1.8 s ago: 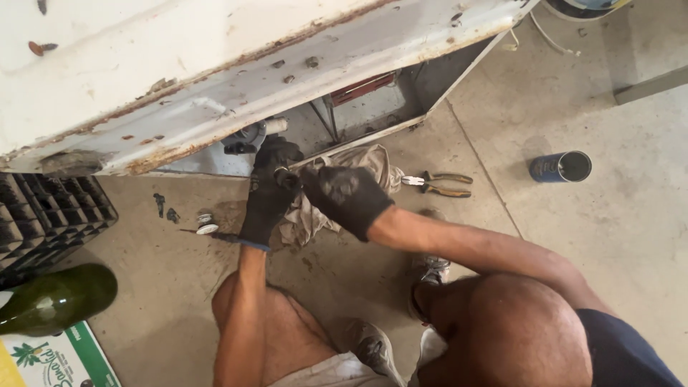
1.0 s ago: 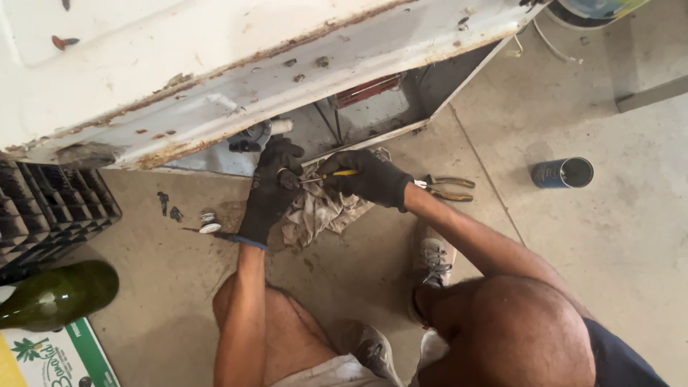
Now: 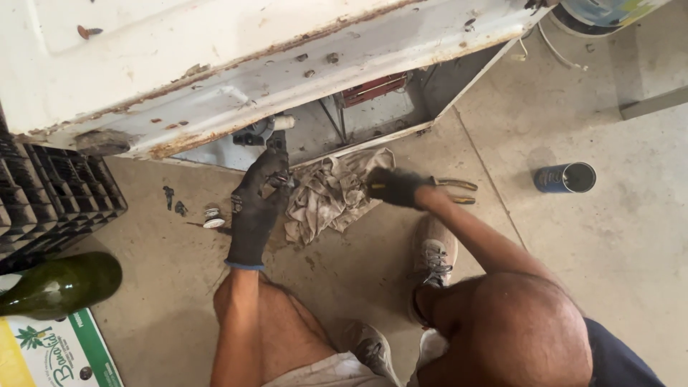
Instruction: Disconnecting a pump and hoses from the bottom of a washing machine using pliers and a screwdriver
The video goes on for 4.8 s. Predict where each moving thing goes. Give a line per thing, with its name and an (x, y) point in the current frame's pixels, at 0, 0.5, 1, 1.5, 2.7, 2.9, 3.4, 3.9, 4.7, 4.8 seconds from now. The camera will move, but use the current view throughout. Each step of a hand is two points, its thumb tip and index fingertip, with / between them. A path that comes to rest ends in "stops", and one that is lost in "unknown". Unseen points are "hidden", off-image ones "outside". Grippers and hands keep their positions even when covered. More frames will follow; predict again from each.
yellow-handled screwdriver: (376, 186) (396, 228) stops
black corrugated rubber hose: (278, 156) (272, 161) (276, 166) (286, 172) (303, 165) (295, 156) (298, 170) (300, 165) (280, 164) (275, 160)
pink disc with dark debris: hidden hidden hidden (255, 214) (265, 191) (262, 189) (266, 188) (272, 182) (263, 188) (255, 189)
left hand: (286, 187)/(282, 161) (290, 182)/(279, 162) (272, 198)/(257, 179) (285, 207)/(266, 190) (278, 194)/(281, 192) (278, 195)/(282, 196) (287, 186)/(292, 191) (284, 187)/(290, 191) (273, 193)/(279, 193) (266, 192)/(272, 193)
right hand: (393, 176)/(380, 179) (336, 186)/(332, 185) (270, 143)/(278, 156) (273, 149)/(277, 163) (276, 151)/(287, 158) (294, 173)/(281, 163) (276, 173)/(283, 173) (283, 171)/(287, 171) (261, 141)/(266, 155) (257, 138)/(263, 153)

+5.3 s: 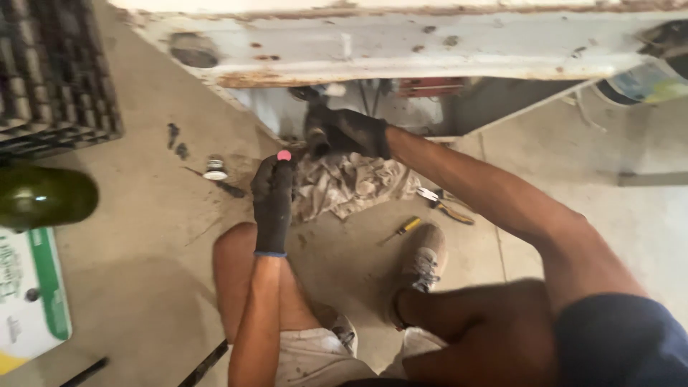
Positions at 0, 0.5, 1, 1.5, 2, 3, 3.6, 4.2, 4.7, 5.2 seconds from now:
black corrugated rubber hose: (317, 134) (335, 148) (337, 135) (334, 151) (320, 160) (331, 137) (336, 138) (341, 142) (384, 133) (359, 102)
white and grey drain pump: (317, 91) (317, 91) (317, 91) (317, 91) (317, 91) (317, 91) (317, 91) (317, 91) (354, 99) (339, 125)
pink disc with dark debris: (284, 156) (173, 157) (172, 150) (186, 156) (198, 162) stops
left hand: (284, 162)/(290, 164) (188, 161)/(187, 167) (177, 158)/(172, 158) (197, 160)/(197, 158) (333, 161)/(329, 159) (341, 173)/(327, 147) (323, 152)/(335, 158) (336, 190)/(343, 186) (345, 158)/(337, 152) (310, 169)/(311, 161)
right hand: (307, 108)/(304, 126) (335, 145)/(328, 131) (342, 136)/(339, 125) (341, 145)/(339, 132) (340, 138)/(335, 130) (325, 125)/(324, 124) (337, 141)/(323, 127) (327, 129)/(326, 129) (335, 130)/(349, 123) (322, 199)/(311, 140)

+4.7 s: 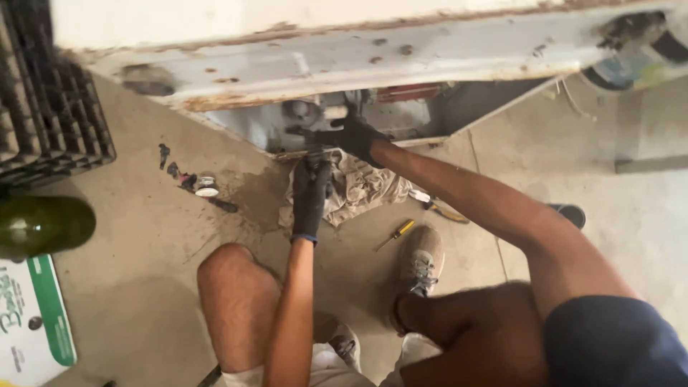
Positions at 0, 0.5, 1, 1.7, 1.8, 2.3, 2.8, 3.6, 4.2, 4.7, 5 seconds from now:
black corrugated rubber hose: (315, 157) (306, 117) (279, 119) (268, 135) stops
white and grey drain pump: (307, 114) (267, 152) (285, 143) (313, 134) (315, 149) (295, 154) (313, 170) (303, 165) (296, 182) (309, 150) (302, 162)
grey ribbed drain hose: hidden (358, 97) (358, 97) (358, 97) (358, 97) (358, 97) (358, 97) (334, 90) (323, 92) (272, 105) (235, 115)
left hand: (326, 165)/(318, 160) (300, 178)/(300, 169) (268, 174)/(251, 169) (309, 175)/(298, 162) (297, 170)/(280, 159) (297, 164)/(279, 162) (325, 186)/(276, 167) (311, 185)/(291, 177) (252, 210)/(283, 173) (325, 191)/(310, 163) (346, 193)/(321, 162)
right hand: (313, 139)/(327, 129) (307, 210)/(289, 153) (304, 181)/(306, 156) (341, 164)/(343, 141) (339, 178)/(340, 156) (329, 198)/(342, 185) (353, 215)/(346, 169) (334, 76)/(307, 80) (329, 121)/(275, 107) (311, 100)/(303, 104) (316, 129)/(321, 115)

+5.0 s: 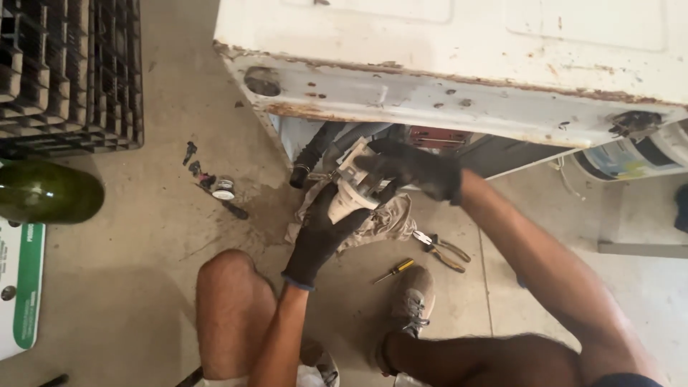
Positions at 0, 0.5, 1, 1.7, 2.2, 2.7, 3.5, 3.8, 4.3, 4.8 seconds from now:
yellow and black pliers: (439, 247) (439, 247) (439, 247) (439, 247) (442, 246) (444, 245) (438, 210) (420, 183) (433, 193) (456, 233)
white and grey drain pump: (356, 181) (353, 176) (336, 159) (319, 175) (311, 159) (311, 161) (323, 169) (324, 172) (351, 180) (368, 142)
left hand: (368, 220)/(350, 187) (336, 202)/(341, 173) (305, 158)/(301, 166) (304, 152)/(308, 158) (312, 158)/(304, 155) (313, 154)/(299, 154) (328, 160)/(305, 158) (325, 165)/(306, 162) (325, 170)/(344, 172) (386, 173)/(352, 144)
right hand: (362, 158)/(361, 147) (362, 146)/(355, 146) (333, 169)/(335, 143) (354, 200)/(354, 155) (406, 245)/(402, 241) (440, 263)/(455, 242) (459, 234)/(445, 220) (463, 206)/(425, 196) (453, 226)/(428, 199) (468, 263)/(456, 257)

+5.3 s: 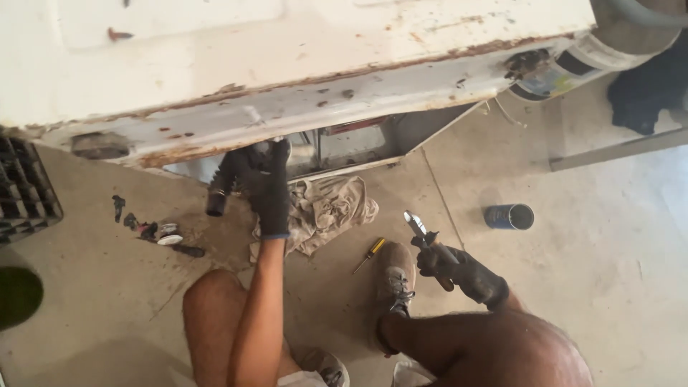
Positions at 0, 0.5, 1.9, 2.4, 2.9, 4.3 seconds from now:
yellow and black pliers: (427, 240) (424, 247) (420, 192) (395, 209) (382, 205) (386, 212)
white and grey drain pump: (277, 154) (346, 196) (322, 207) (312, 208) stops
wire spring hose clamp: (198, 191) (198, 191) (198, 191) (198, 191) (198, 191) (345, 196)
left hand: (285, 145)/(252, 147) (329, 180)/(339, 165) (313, 186)/(323, 188) (303, 202)/(318, 172) (294, 197)/(294, 151) (292, 164)/(294, 185)
right hand: (446, 271)/(421, 259) (438, 278)/(420, 267) (429, 229)/(403, 190) (440, 238)/(400, 206) (438, 231)/(391, 208) (410, 241)/(366, 205)

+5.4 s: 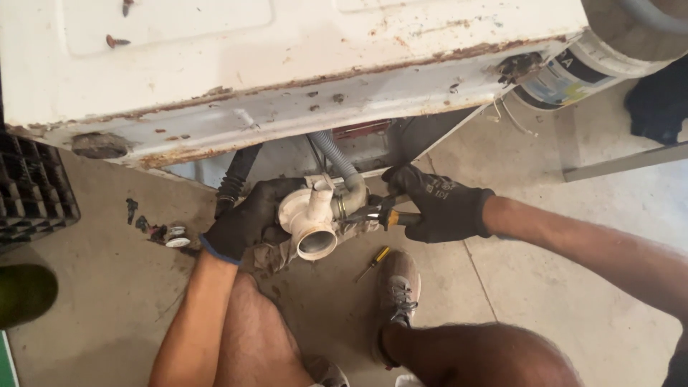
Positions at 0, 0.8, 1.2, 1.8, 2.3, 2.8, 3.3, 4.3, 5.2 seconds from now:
yellow and black pliers: (384, 214) (389, 214) (388, 225) (389, 222) (370, 196) (374, 234) (394, 231) stops
white and grey drain pump: (310, 218) (307, 230) (312, 226) (310, 231) (293, 183) (278, 198) (290, 209) (299, 219) (280, 231)
grey ribbed drain hose: (339, 160) (339, 160) (339, 160) (339, 160) (339, 160) (339, 160) (296, 157) (309, 164) (306, 175)
wire spring hose clamp: (340, 210) (351, 212) (358, 209) (352, 218) (308, 171) stops
left hand: (301, 205)/(319, 190) (303, 187)/(297, 210) (301, 185)/(297, 213) (303, 194)/(294, 215) (299, 199)/(283, 191) (279, 200)/(257, 184) (280, 209)/(276, 199) (321, 219)/(279, 201) (261, 211)/(263, 212)
right hand: (411, 233)/(392, 192) (407, 223)/(382, 207) (410, 236)/(387, 227) (415, 232)/(391, 221) (381, 215)/(371, 181) (368, 245)/(373, 229) (293, 172)/(293, 178) (317, 178)/(310, 178) (349, 212)/(357, 196)

